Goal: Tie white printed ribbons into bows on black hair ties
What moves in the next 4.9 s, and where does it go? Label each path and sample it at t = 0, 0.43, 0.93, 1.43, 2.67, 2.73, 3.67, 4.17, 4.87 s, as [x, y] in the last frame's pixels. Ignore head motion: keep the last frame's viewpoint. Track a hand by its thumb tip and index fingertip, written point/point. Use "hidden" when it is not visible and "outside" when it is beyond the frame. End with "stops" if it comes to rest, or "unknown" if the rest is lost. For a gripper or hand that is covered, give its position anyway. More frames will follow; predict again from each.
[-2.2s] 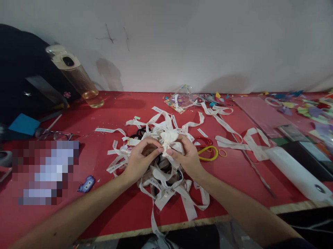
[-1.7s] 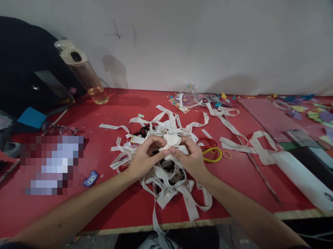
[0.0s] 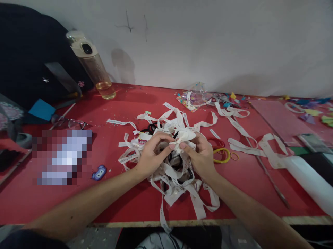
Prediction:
white ribbon bow on black hair tie: [183, 139] [181, 124] [163, 103] hidden [155, 96] stops
white ribbon printed BEST WISHES FOR YOU: hidden hidden hidden hidden hidden hidden hidden [173, 141] [179, 136]
left hand: [175, 145]/[174, 142] [178, 159]/[182, 161] [176, 164]/[183, 170] [176, 165]/[183, 172] [178, 168]/[184, 174] [178, 168]/[183, 174] [173, 150]/[175, 151] [174, 151]/[174, 146] [170, 143]/[172, 143]
right hand: [180, 143]/[184, 136] [181, 128]/[183, 124] [163, 104]/[164, 102] unknown

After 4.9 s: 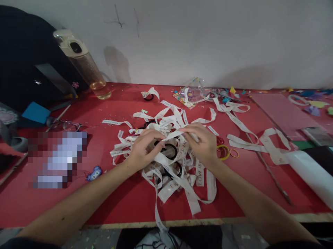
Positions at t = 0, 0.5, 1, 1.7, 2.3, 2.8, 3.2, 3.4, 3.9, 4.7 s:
white ribbon printed BEST WISHES FOR YOU: [173, 135] [181, 129] [161, 150] [170, 141] [204, 128] [211, 147] [173, 150] [164, 158] [170, 153] [162, 158]
left hand: [164, 142]/[166, 142] [168, 143]/[169, 143] [153, 126]/[154, 126] [177, 161]/[180, 160] [166, 150]/[174, 150] [159, 139]/[165, 139] [164, 154]/[171, 155] [174, 163]/[182, 171] [174, 170]/[172, 185] [173, 160]/[178, 167]
right hand: [184, 132]/[180, 131] [197, 127]/[198, 116] [169, 171]/[171, 169] [174, 145]/[166, 140] [227, 117]/[223, 123] [234, 118]/[241, 119] [176, 171]/[164, 173] [169, 186]/[150, 169] [179, 145]/[166, 134] [180, 142]/[170, 138]

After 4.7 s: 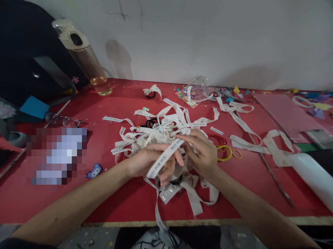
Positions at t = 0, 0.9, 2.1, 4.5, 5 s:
white ribbon printed BEST WISHES FOR YOU: [165, 158] [178, 161] [171, 137] [175, 164] [178, 161]
left hand: [177, 160]/[181, 167] [173, 176]/[182, 193] [147, 114]/[152, 123] [177, 165]/[183, 181] [180, 171]/[183, 187]
right hand: [184, 142]/[174, 137] [198, 144]/[194, 139] [196, 143]/[195, 140] [194, 181]/[183, 177] [189, 176]/[177, 165]

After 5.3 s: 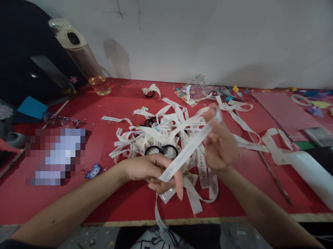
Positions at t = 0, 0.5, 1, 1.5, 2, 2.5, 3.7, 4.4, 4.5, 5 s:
white ribbon printed BEST WISHES FOR YOU: [187, 151] [174, 160] [174, 166] [169, 165] [176, 165] [171, 158] [165, 145] [175, 159] [173, 154] [174, 141]
left hand: [177, 183]/[178, 201] [178, 163]/[181, 175] [175, 169]/[171, 172] [178, 154]/[178, 156] [180, 174]/[184, 179] [181, 173]/[185, 190] [183, 131]/[191, 174] [195, 173]/[213, 145] [193, 160]/[202, 135] [184, 140]/[187, 115]

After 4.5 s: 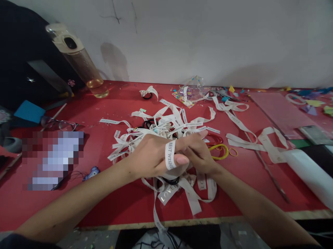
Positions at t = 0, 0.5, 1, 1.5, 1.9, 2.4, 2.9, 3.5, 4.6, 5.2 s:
white ribbon printed BEST WISHES FOR YOU: [170, 155] [171, 142] [170, 144] [176, 158] [160, 137] [171, 155] [158, 140] [172, 154] [164, 153] [170, 158]
left hand: [188, 160]/[198, 135] [181, 141]/[183, 117] [174, 141]/[181, 137] [188, 179]/[179, 176] [173, 128]/[181, 154] [194, 156]/[191, 173] [174, 126]/[184, 145] [198, 159]/[192, 179] [186, 164]/[203, 154] [193, 177]/[207, 173]
right hand: [180, 146]/[177, 155] [181, 159]/[172, 159] [179, 177]/[164, 163] [185, 147]/[172, 135] [195, 124]/[184, 128] [178, 162]/[172, 139] [167, 159]/[166, 151] [181, 150]/[172, 140] [182, 141]/[179, 143] [189, 132]/[183, 135]

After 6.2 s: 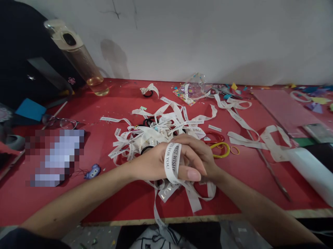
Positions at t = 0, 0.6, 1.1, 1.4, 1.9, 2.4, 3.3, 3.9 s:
white ribbon printed BEST WISHES FOR YOU: [172, 161] [169, 154] [162, 143] [163, 147] [167, 139] [178, 156] [169, 144] [176, 158]
left hand: [209, 180]/[203, 180] [204, 167]/[180, 184] [179, 141]/[183, 158] [187, 142]/[177, 167] [182, 137]/[185, 155] [199, 168]/[196, 178] [183, 143]/[184, 126] [182, 161]/[176, 161]
right hand: [180, 155]/[171, 146] [179, 135]/[172, 133] [178, 134]/[178, 134] [178, 137]/[176, 135] [198, 128]/[190, 128] [178, 146]/[173, 133] [174, 155]/[173, 158] [185, 154]/[168, 149]

